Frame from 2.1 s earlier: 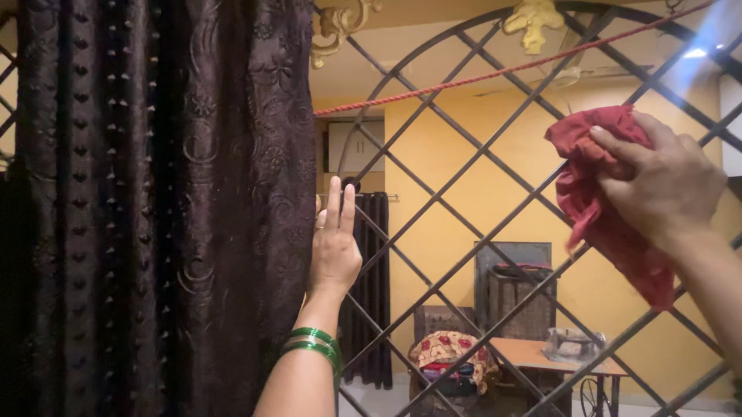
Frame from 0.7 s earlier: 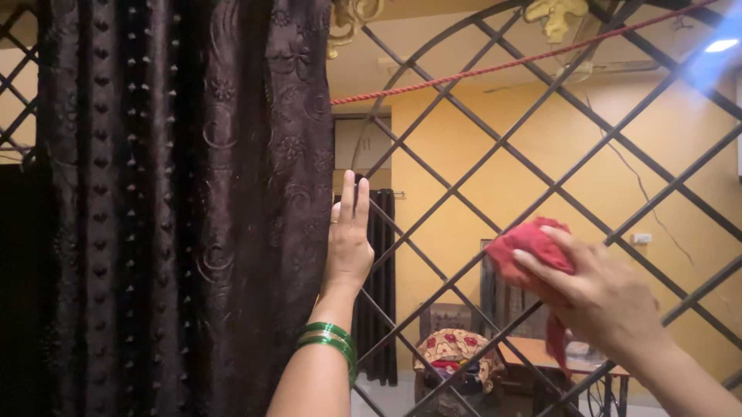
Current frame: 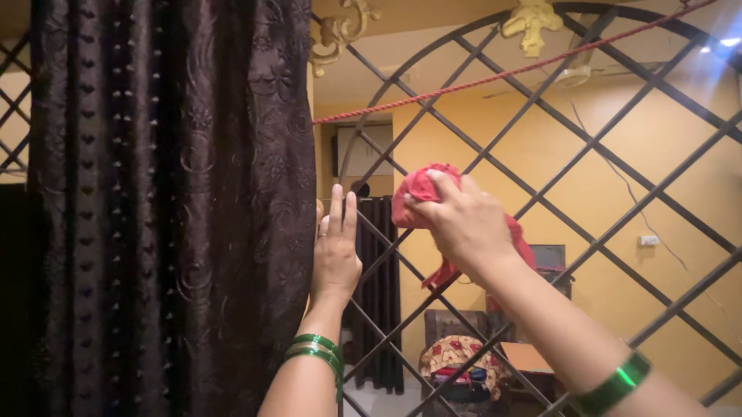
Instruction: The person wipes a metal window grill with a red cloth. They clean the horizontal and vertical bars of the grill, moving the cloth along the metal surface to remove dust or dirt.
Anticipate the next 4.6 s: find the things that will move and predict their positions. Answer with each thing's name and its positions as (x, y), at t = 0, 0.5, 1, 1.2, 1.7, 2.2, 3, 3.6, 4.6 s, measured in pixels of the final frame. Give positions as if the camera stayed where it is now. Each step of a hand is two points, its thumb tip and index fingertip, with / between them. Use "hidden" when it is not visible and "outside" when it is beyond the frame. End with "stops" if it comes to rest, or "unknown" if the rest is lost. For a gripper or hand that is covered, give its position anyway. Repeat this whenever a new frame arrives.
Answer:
red cloth: (431, 208) (420, 207) (445, 240) (429, 231) (438, 236) (471, 258) (510, 192) (544, 226) (563, 170)
left hand: (342, 243)/(351, 194) (339, 244)/(341, 191) (337, 243)/(337, 192) (337, 242)/(337, 194) (349, 226)/(345, 202) (352, 206)/(349, 182) (422, 152)/(442, 109) (438, 154)/(452, 106) (509, 139)/(485, 62)
right hand: (426, 218)/(409, 202) (386, 197)/(388, 173) (392, 202)/(411, 199) (385, 182)/(389, 178) (407, 196)/(394, 175) (434, 213)/(431, 196) (479, 144)/(476, 124) (525, 185)/(513, 166) (532, 119)/(540, 103)

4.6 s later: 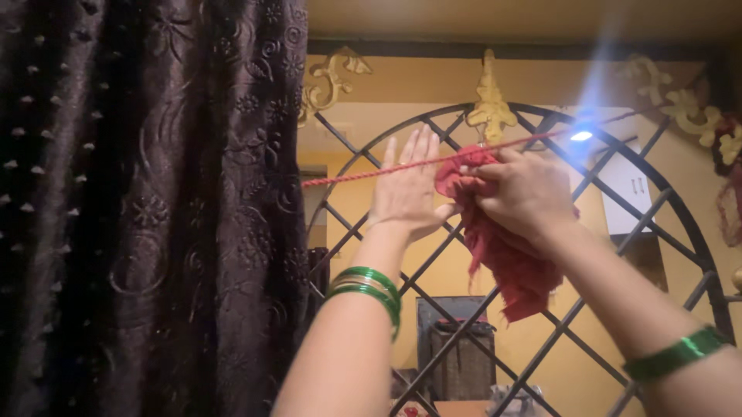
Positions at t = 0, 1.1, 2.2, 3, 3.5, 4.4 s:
red cloth: (499, 237) (486, 218) (379, 217) (368, 221) (355, 260) (351, 261)
left hand: (452, 206)/(429, 136) (416, 173)/(418, 140) (310, 221)/(319, 216) (287, 205)/(283, 184) (282, 201)/(290, 195) (288, 198)/(289, 171)
right hand: (471, 190)/(477, 176) (465, 180)/(471, 168) (336, 172)/(330, 159) (330, 195)/(319, 176) (307, 271)/(293, 272) (303, 259)/(293, 254)

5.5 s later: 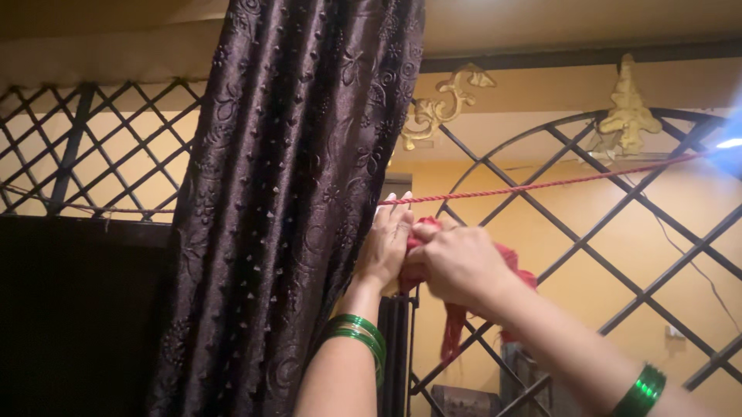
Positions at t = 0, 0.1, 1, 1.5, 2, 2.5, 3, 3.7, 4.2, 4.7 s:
red cloth: (464, 284) (473, 282) (570, 185) (586, 184) (609, 155) (599, 164) (559, 184) (575, 175) (530, 231) (550, 309)
left hand: (409, 211)/(408, 194) (407, 211)/(407, 196) (458, 174)/(440, 140) (510, 159)/(495, 118) (514, 145)/(495, 101) (507, 145)/(498, 94) (497, 149)/(486, 92) (491, 158)/(485, 125) (478, 219)/(457, 180) (502, 320)/(481, 274)
right hand: (428, 270)/(414, 262) (432, 259)/(420, 245) (536, 138)/(530, 107) (540, 140)/(517, 107) (569, 114)/(556, 83) (547, 126)/(541, 94) (513, 140)/(504, 126) (559, 120)/(550, 95) (510, 219)/(488, 202) (532, 327)/(513, 284)

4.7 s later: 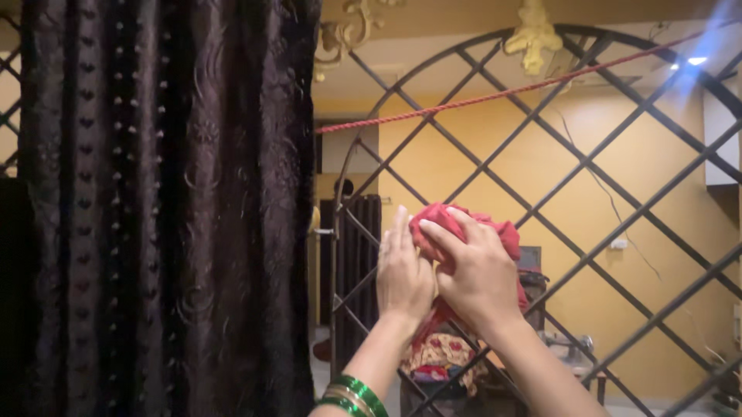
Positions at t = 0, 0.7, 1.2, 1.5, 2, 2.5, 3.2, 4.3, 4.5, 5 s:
red cloth: (458, 243) outside outside outside (490, 406) (497, 416) outside (466, 402) (474, 406) (535, 371)
left hand: (422, 255)/(404, 214) outside outside outside (453, 387)/(442, 375) (443, 384)/(437, 387) (446, 378)/(436, 382) (442, 379)/(435, 384) (444, 376)/(435, 380) (450, 374)/(433, 381)
right hand: (442, 261)/(425, 223) outside outside outside (461, 371)/(494, 336) (469, 374)/(488, 364) (470, 399)/(474, 366) (465, 352)/(511, 332) (473, 391)/(495, 345) (519, 340)/(508, 299)

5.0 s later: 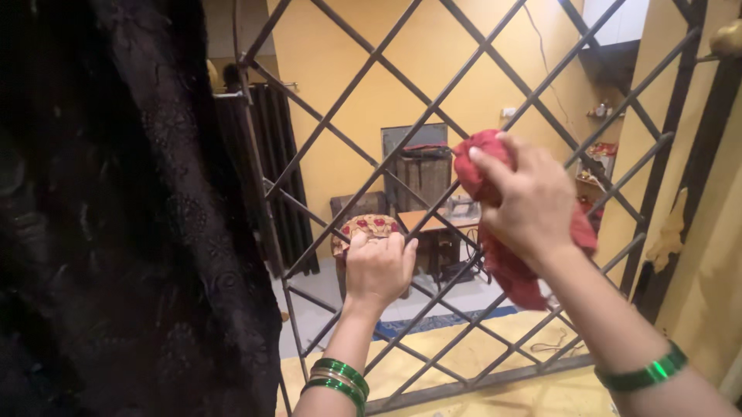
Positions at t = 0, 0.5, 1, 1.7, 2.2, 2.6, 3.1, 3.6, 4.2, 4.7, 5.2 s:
red cloth: (504, 220) (527, 216) (506, 245) (560, 201) (564, 198) (592, 184) (604, 177) (618, 151) (633, 126) (644, 114) (663, 88)
left hand: (416, 242)/(399, 252) (410, 249)/(400, 236) (409, 253)/(393, 220) (425, 252)/(415, 221) (452, 211)/(440, 190) (469, 201)/(457, 186) (494, 192)/(491, 151) (502, 168)/(491, 138) (509, 152)/(497, 131) (531, 123)/(535, 81) (554, 89)/(570, 27)
right hand: (487, 194)/(477, 154) (478, 201)/(465, 185) (465, 232)/(447, 214) (509, 180)/(493, 165) (501, 177)/(478, 160) (511, 165)/(506, 150) (537, 161)/(525, 149) (547, 132)/(544, 120) (580, 107)/(567, 84) (577, 88)/(571, 72) (613, 56)/(601, 35)

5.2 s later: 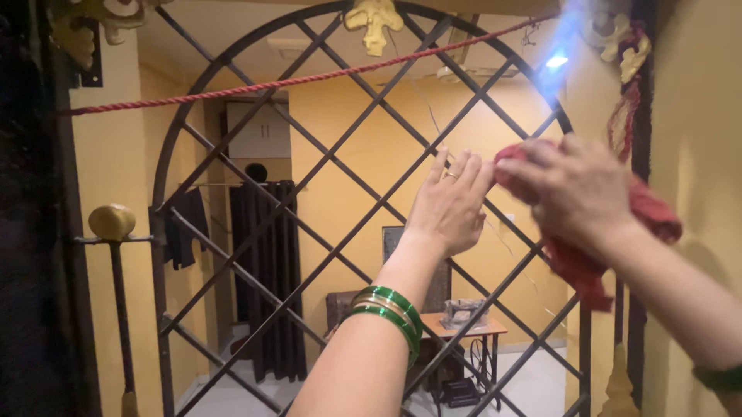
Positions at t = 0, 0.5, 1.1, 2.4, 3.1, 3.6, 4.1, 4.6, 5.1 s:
red cloth: (580, 220) (579, 225) (605, 200) (635, 171) (601, 194) (556, 149) (587, 214) (554, 145) (566, 133)
left hand: (479, 211)/(483, 155) (472, 204)/(475, 146) (478, 209)/(489, 141) (519, 174)/(543, 73) (517, 170)/(541, 74) (521, 118)/(541, 34) (537, 155)/(536, 46) (520, 99)/(537, 41) (535, 139)/(544, 45)
right hand: (526, 185)/(509, 165) (506, 192)/(496, 175) (551, 163)/(525, 146) (562, 132)/(552, 116) (565, 160)/(543, 127) (543, 97)/(588, 37) (576, 164)/(600, 132) (545, 76)/(580, 41) (562, 66)/(571, 70)

